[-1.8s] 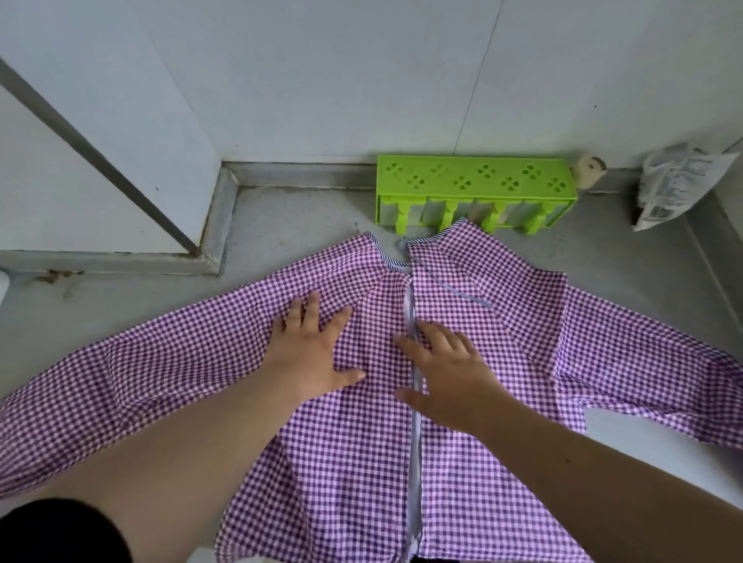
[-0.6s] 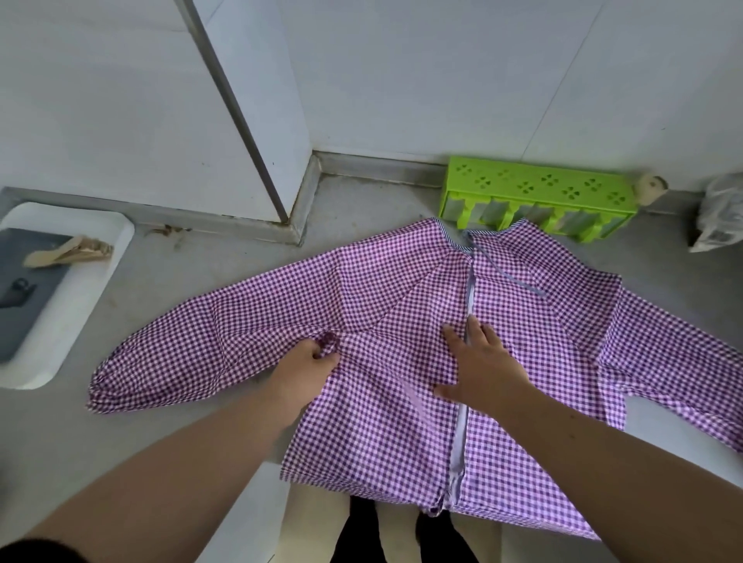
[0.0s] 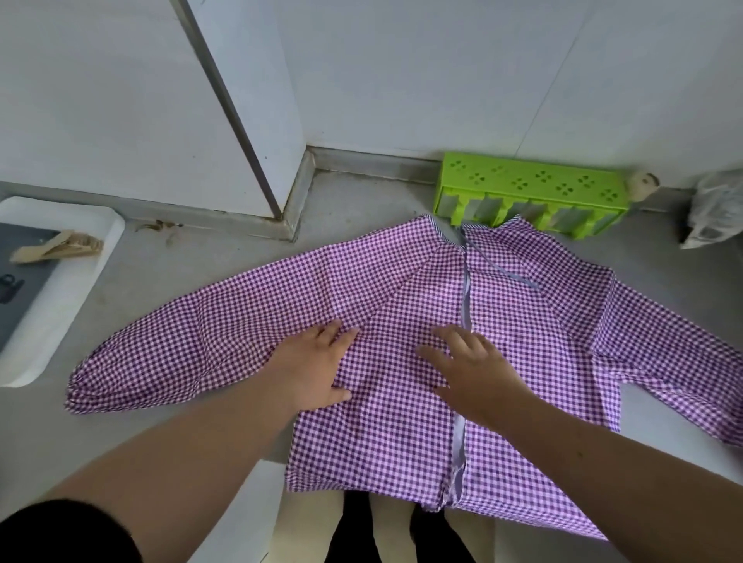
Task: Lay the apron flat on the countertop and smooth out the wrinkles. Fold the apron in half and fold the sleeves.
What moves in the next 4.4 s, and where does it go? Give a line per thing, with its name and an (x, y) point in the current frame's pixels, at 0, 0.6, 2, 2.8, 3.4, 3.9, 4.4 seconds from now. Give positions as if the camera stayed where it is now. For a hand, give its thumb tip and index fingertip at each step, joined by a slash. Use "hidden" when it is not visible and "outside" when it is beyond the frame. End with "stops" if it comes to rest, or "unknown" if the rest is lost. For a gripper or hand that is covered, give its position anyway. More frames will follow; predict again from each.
purple gingham long-sleeved apron: (456, 371) (456, 366) (457, 369) (455, 358) (464, 394) (496, 413) outside
left hand: (355, 389)/(354, 322) (359, 397)/(360, 310) (398, 334)/(394, 281) (378, 258)/(363, 260) (397, 233)/(375, 247) (420, 228)/(424, 241) (603, 140)/(640, 260)
right hand: (434, 396)/(420, 350) (459, 452)/(441, 439) (503, 362)/(514, 307) (545, 304)/(580, 262) (574, 293)/(580, 298) (635, 268)/(600, 262) (466, 300)/(488, 227)

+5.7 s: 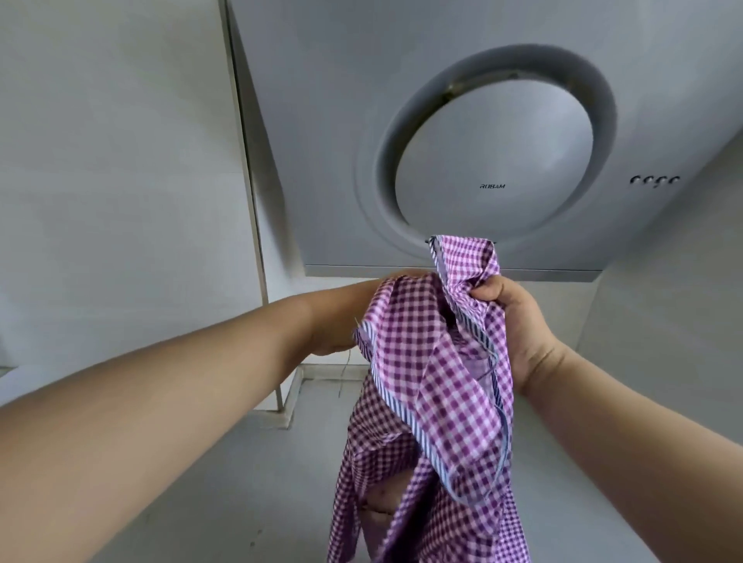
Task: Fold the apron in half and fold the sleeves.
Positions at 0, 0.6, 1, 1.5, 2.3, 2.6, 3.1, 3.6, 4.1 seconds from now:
purple gingham long-sleeved apron: (432, 453) (402, 457) (387, 484) (391, 502) (358, 513) (329, 516) (307, 516) (371, 505) (464, 490)
left hand: (393, 293)/(407, 299) (332, 298)/(334, 308) (325, 330)/(315, 331) (390, 380)/(375, 383) (308, 362)/(284, 388) (283, 356)/(263, 383) (259, 353)/(243, 372) (381, 367)/(366, 383) (451, 376)/(438, 386)
right hand: (471, 299)/(433, 287) (470, 350)/(459, 352) (464, 368)/(451, 365) (383, 367)/(374, 374) (411, 399)/(413, 391) (361, 437)/(357, 431) (420, 499)/(421, 493) (540, 478)/(557, 485) (609, 427)/(609, 427)

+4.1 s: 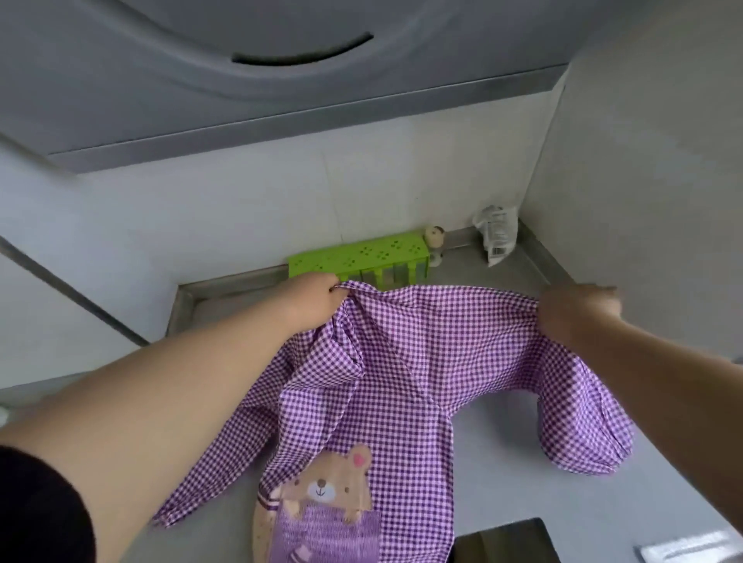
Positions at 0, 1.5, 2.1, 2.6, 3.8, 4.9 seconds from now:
purple gingham long-sleeved apron: (371, 424) (387, 408) (372, 410) (370, 411) (347, 414) (359, 416)
left hand: (345, 285)/(330, 302) (299, 400)/(297, 394) (273, 414)/(276, 411) (270, 395)/(282, 404) (176, 479)/(179, 464) (264, 480)/(266, 489)
right hand: (553, 306)/(552, 301) (369, 397)/(373, 343) (366, 397)/(373, 344) (364, 395)/(346, 357) (358, 395)/(348, 352) (350, 439)/(356, 376)

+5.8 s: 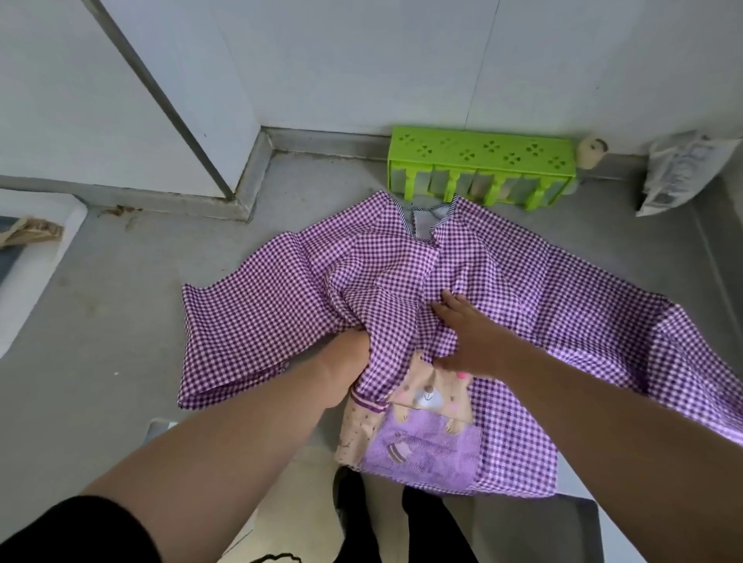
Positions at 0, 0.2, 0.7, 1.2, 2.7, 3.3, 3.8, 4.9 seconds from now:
purple gingham long-sleeved apron: (447, 342) (432, 339) (427, 348) (414, 347) (405, 345) (393, 341) (393, 348) (404, 334)
left hand: (377, 347)/(389, 355) (344, 325)/(358, 330) (332, 359)/(335, 362) (298, 443)/(313, 425) (241, 326)/(236, 291) (283, 359)/(274, 351) (249, 424)/(253, 408) (303, 337)/(323, 296)
right hand: (432, 361)/(434, 296) (445, 351)/(444, 294) (431, 403)/(467, 323) (450, 399)/(470, 311) (446, 390)/(445, 302) (415, 387)/(415, 306) (418, 390)/(417, 307) (432, 351)/(425, 295)

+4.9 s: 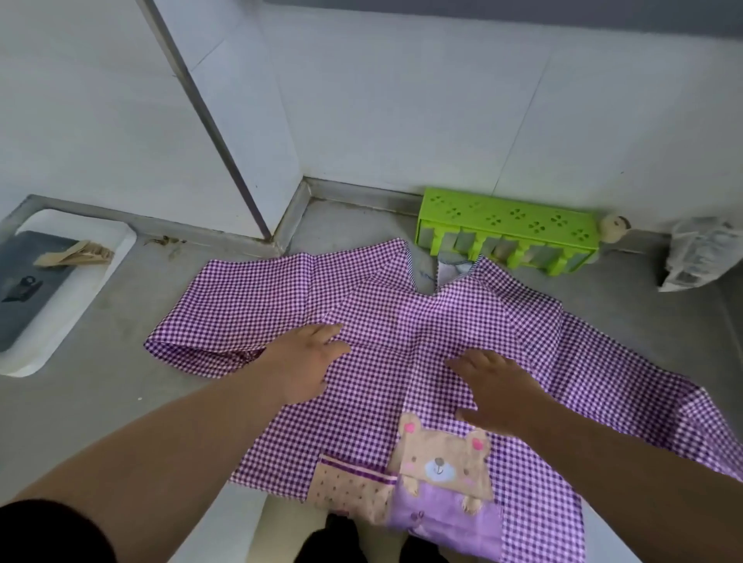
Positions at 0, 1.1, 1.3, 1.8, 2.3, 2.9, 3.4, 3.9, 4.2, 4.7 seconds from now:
purple gingham long-sleeved apron: (424, 389) (417, 383) (418, 376) (416, 385) (409, 381) (398, 367) (374, 359) (390, 364) stops
left hand: (325, 382)/(348, 342) (412, 255)/(398, 247) (417, 243)/(419, 239) (387, 280)/(385, 256) (360, 299)/(368, 282) (230, 327)/(215, 280) (199, 284)/(201, 281) (267, 316)/(253, 316) (273, 336)/(261, 342) (346, 271)/(354, 283)
right hand: (451, 411)/(447, 352) (452, 365)/(451, 323) (452, 366)/(452, 326) (452, 364)/(448, 316) (416, 337)/(411, 296) (367, 338)/(371, 282) (365, 340)/(367, 282) (364, 338)/(367, 281) (363, 336)/(367, 281) (406, 314)/(406, 310)

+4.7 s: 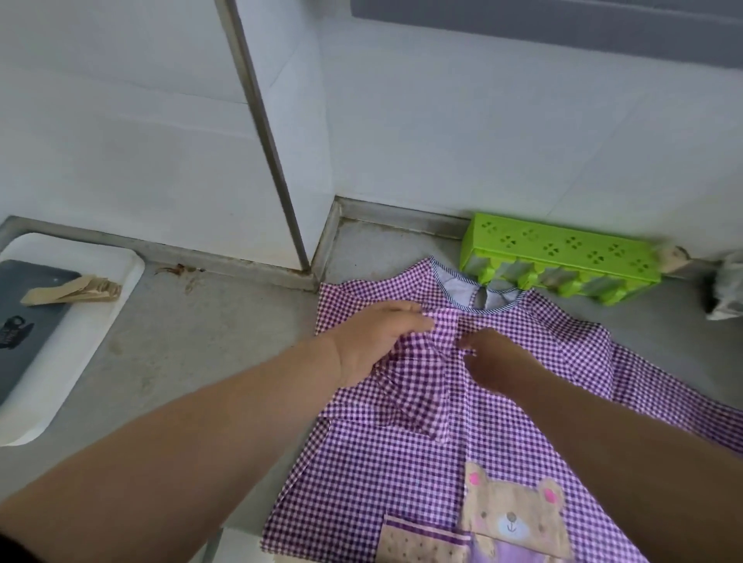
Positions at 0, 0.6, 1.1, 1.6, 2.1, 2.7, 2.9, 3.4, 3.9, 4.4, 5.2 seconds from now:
purple gingham long-sleeved apron: (467, 418) (475, 435) (477, 428) (481, 431) (482, 430) (497, 425) (492, 423) (536, 433) (525, 441) (524, 440) (485, 434)
left hand: (433, 326)/(437, 336) (425, 401)/(440, 371) (433, 394)/(439, 352) (415, 404)/(425, 342) (453, 407)/(459, 372) (516, 412)/(525, 377) (515, 415)/(521, 381) (576, 413)/(558, 383) (605, 402)/(574, 361) (549, 355)/(527, 370) (471, 378)/(453, 341)
right hand: (469, 355)/(463, 348) (471, 404)/(496, 371) (554, 364)/(556, 360) (571, 369)/(559, 353) (550, 406)/(547, 359) outside outside (689, 392)/(679, 409) (607, 361)/(578, 370) (602, 373)/(577, 369) (553, 424)/(540, 376)

